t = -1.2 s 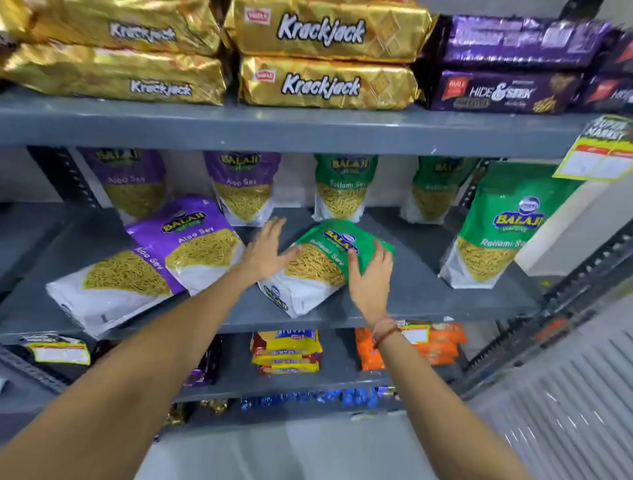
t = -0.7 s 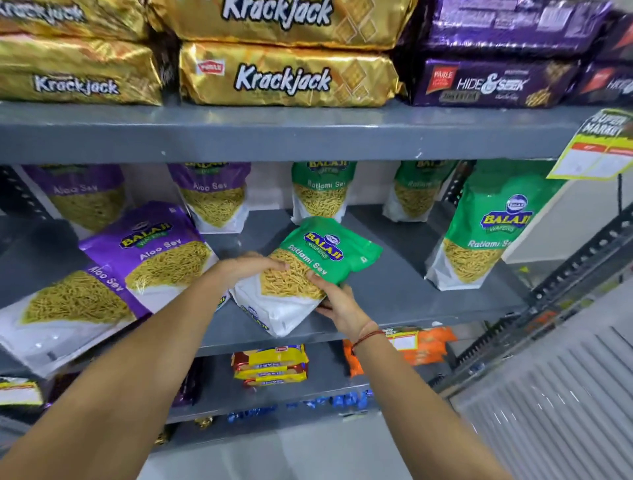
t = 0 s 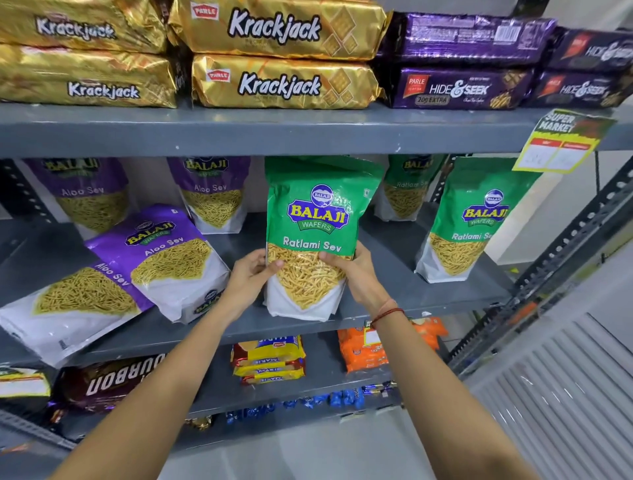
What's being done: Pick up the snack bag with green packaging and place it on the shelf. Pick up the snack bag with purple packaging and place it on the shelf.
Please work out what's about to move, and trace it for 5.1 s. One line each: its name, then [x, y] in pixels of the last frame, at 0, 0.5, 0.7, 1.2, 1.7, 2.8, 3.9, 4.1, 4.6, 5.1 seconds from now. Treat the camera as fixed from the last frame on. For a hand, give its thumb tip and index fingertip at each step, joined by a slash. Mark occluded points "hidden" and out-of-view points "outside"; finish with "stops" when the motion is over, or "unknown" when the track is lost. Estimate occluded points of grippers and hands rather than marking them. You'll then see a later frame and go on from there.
green Balaji Ratlami Sev bag: [315, 238] [329, 226] [350, 225] [362, 223] [376, 228] stops
purple Balaji Aloo Sev bag: [162, 259] [162, 259] [162, 259] [162, 259] [164, 261] [199, 229] [234, 227] stops
purple Balaji Aloo Sev bag: [79, 299] [79, 299] [79, 299] [79, 299] [79, 299] [79, 299] [96, 292] [91, 293] [61, 253] [24, 239]
left hand: [280, 263]/[283, 256] [306, 252]/[299, 243] [329, 252]/[320, 245] [331, 257]/[319, 245] [152, 264]/[119, 266] [194, 287]/[181, 262] [84, 263]/[69, 259] [68, 273]/[52, 277] [33, 285]/[37, 292] [12, 280]/outside
right hand: [318, 259]/[326, 240] [341, 243]/[346, 220] [362, 242]/[367, 220] [374, 243]/[399, 225] [220, 257]/[234, 253] [216, 289]/[238, 257] [135, 296]/[153, 302] [100, 297]/[120, 309] [73, 305]/[104, 270] [55, 287]/[79, 244]

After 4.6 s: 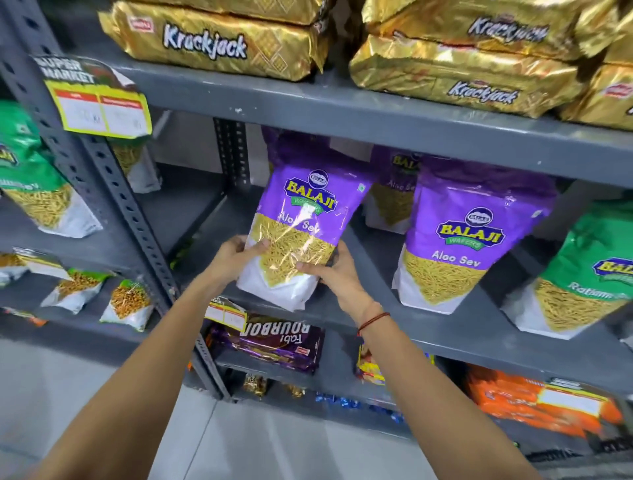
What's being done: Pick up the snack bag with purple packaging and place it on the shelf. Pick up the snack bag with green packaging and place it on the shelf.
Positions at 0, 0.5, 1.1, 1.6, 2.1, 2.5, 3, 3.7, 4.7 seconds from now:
green Balaji Ratlami Sev bag: [590, 277] [590, 277] [590, 277] [590, 277] [590, 277] [590, 277] [590, 277] [590, 275] [574, 270]
purple Balaji Aloo Sev bag: [465, 240] [465, 240] [465, 240] [465, 240] [463, 244] [441, 241] [417, 236] stops
purple Balaji Aloo Sev bag: [302, 223] [280, 203] [265, 206] [260, 204] [248, 205] stops
left hand: [267, 242]/[264, 248] [254, 233]/[243, 225] [252, 274]/[237, 244] [245, 271]/[235, 251] [403, 301]/[388, 260] [394, 295]/[388, 272] [377, 296]/[369, 272] [511, 328]/[495, 295] [506, 325]/[494, 311]
right hand: [297, 269]/[316, 244] [286, 249]/[308, 217] [278, 281]/[294, 257] [277, 283]/[298, 255] [436, 290]/[473, 279] [418, 290]/[444, 272] [397, 287]/[422, 275] [555, 320]/[591, 304] [552, 338]/[553, 338]

